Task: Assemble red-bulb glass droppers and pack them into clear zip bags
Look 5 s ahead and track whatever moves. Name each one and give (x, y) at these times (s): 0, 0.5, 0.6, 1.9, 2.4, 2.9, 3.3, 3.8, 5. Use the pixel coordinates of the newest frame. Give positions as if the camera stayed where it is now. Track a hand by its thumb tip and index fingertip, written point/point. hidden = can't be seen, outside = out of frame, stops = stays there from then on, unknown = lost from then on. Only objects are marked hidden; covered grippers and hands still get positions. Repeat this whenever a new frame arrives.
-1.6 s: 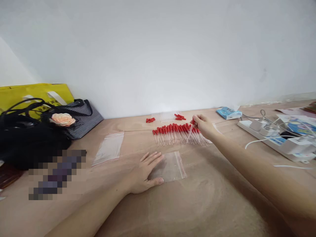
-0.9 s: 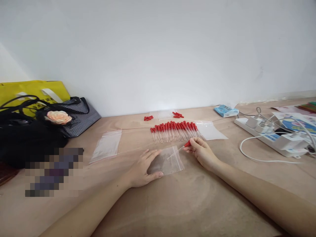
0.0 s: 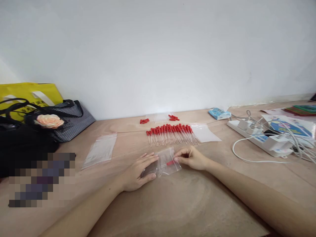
red-bulb glass dropper: hidden (183, 130) (182, 130) (172, 152) (163, 161) stops
red-bulb glass dropper: hidden hidden hidden hidden hidden hidden (187, 131) (188, 129) (166, 158)
left hand: (154, 174)/(160, 158) (148, 169)/(156, 166) (147, 169)/(156, 166) (150, 174)/(156, 158) (150, 175)/(155, 159) (150, 174)/(156, 162) (150, 174)/(156, 163) (150, 174)/(156, 163) (155, 173)/(159, 158)
right hand: (175, 160)/(174, 162) (177, 126)/(178, 125) (176, 125)/(177, 125) (181, 147)/(182, 147) (174, 159)/(174, 156) (180, 140)/(181, 141) (180, 125)/(182, 123) (186, 118)/(186, 120) (173, 154)/(173, 156)

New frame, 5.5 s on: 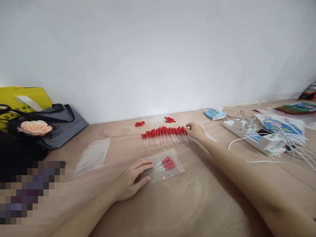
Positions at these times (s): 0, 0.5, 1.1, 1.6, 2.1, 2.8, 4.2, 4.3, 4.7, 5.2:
red-bulb glass dropper: (191, 134) (187, 133) (179, 149) (163, 162) (161, 163) (158, 162) stops
red-bulb glass dropper: hidden hidden hidden hidden hidden hidden (190, 135) (193, 134) (182, 145) (172, 150)
left hand: (148, 177)/(155, 167) (148, 179)/(154, 168) (148, 178)/(155, 168) (148, 176)/(154, 162) (149, 177)/(154, 165) (149, 180)/(152, 162) (147, 174)/(153, 167) (147, 174)/(153, 167) (147, 174)/(154, 167) (147, 174)/(152, 161)
right hand: (185, 129)/(185, 128) (187, 120)/(187, 125) (187, 140)/(188, 143) (171, 154)/(173, 153) (169, 157)/(166, 161) (172, 159)/(171, 160) (186, 123)/(187, 127) (192, 120)/(190, 125) (189, 130)/(190, 136) (181, 139)/(182, 143)

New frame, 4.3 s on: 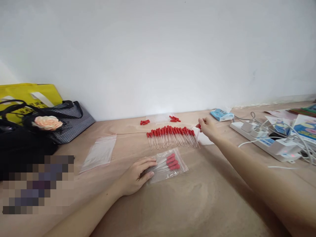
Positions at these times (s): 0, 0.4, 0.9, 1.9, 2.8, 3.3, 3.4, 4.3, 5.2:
clear zip bag: (166, 166) (167, 165) (166, 165) (166, 165) (165, 165) (157, 174) (154, 181) (128, 147) (128, 147)
clear zip bag: hidden hidden hidden hidden hidden hidden hidden (102, 151) (151, 153)
red-bulb glass dropper: (198, 134) (188, 145) (178, 149) (165, 159) (162, 159) hidden hidden hidden hidden
left hand: (152, 172)/(158, 165) (153, 172)/(159, 165) (152, 172)/(157, 159) (153, 173)/(158, 158) (153, 172)/(158, 160) (150, 187)/(159, 174) (153, 189)/(162, 175) (136, 140)/(135, 136) (145, 162)/(149, 152)
right hand: (198, 119)/(196, 125) (196, 130)/(197, 136) (187, 138)/(188, 143) (174, 154)/(174, 149) (171, 160)/(171, 153) (177, 151)/(177, 151) (176, 152)/(177, 152) (174, 156)/(175, 156) (177, 149)/(178, 155)

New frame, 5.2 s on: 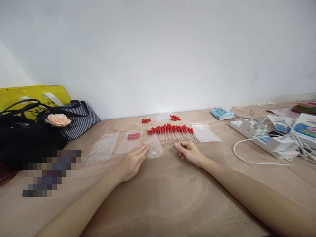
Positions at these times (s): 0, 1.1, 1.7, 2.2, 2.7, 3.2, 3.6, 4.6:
clear zip bag: (151, 148) (159, 161) (163, 162) (163, 161) (164, 160) (163, 160) (161, 159) (163, 162)
red-bulb glass dropper: hidden hidden (177, 134) (173, 131) (185, 145) (172, 151) (162, 159) (160, 161)
left hand: (144, 156)/(149, 148) (152, 168)/(158, 154) (153, 172)/(158, 157) unknown
right hand: (174, 145)/(176, 151) (177, 174)/(167, 165) (173, 128)/(174, 128) (170, 122)/(171, 125) (191, 131)/(192, 136) (181, 141)/(183, 142) (171, 156)/(175, 155) (177, 123)/(177, 123)

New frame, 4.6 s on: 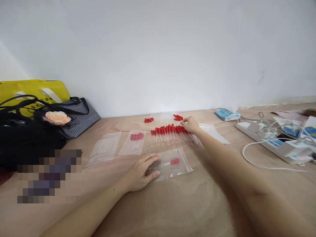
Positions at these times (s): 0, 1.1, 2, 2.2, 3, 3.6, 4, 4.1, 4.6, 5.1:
red-bulb glass dropper: (185, 130) (190, 147) (168, 161) stops
red-bulb glass dropper: hidden hidden hidden hidden (202, 134) (190, 150) (180, 162) (178, 164) (171, 169) (171, 170)
left hand: (158, 172)/(161, 159) (159, 172)/(161, 157) (159, 172)/(162, 157) (159, 172)/(162, 158) (159, 172)/(162, 161) (159, 175)/(162, 161) (160, 174)/(162, 160) (160, 175)/(163, 161) (160, 175)/(163, 161) (159, 178)/(163, 162)
right hand: (182, 122)/(181, 123) (197, 136)/(200, 139) (177, 155)/(177, 159) (184, 146)/(183, 150) (201, 126)/(201, 124) (197, 138)/(201, 139) (189, 163)/(189, 158) (189, 164)/(187, 160) (185, 171)/(183, 171) (194, 133)/(193, 134)

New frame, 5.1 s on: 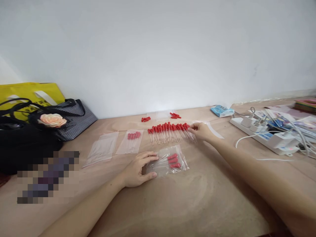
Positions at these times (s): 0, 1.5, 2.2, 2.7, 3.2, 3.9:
red-bulb glass dropper: (193, 133) (174, 151) (163, 157) stops
red-bulb glass dropper: hidden hidden hidden (195, 132) (198, 130) (180, 145)
right hand: (189, 130)/(189, 132) (183, 146)/(184, 144) (174, 153)/(174, 156) (192, 127)/(190, 126) (198, 120)/(197, 121) (188, 136)/(191, 137)

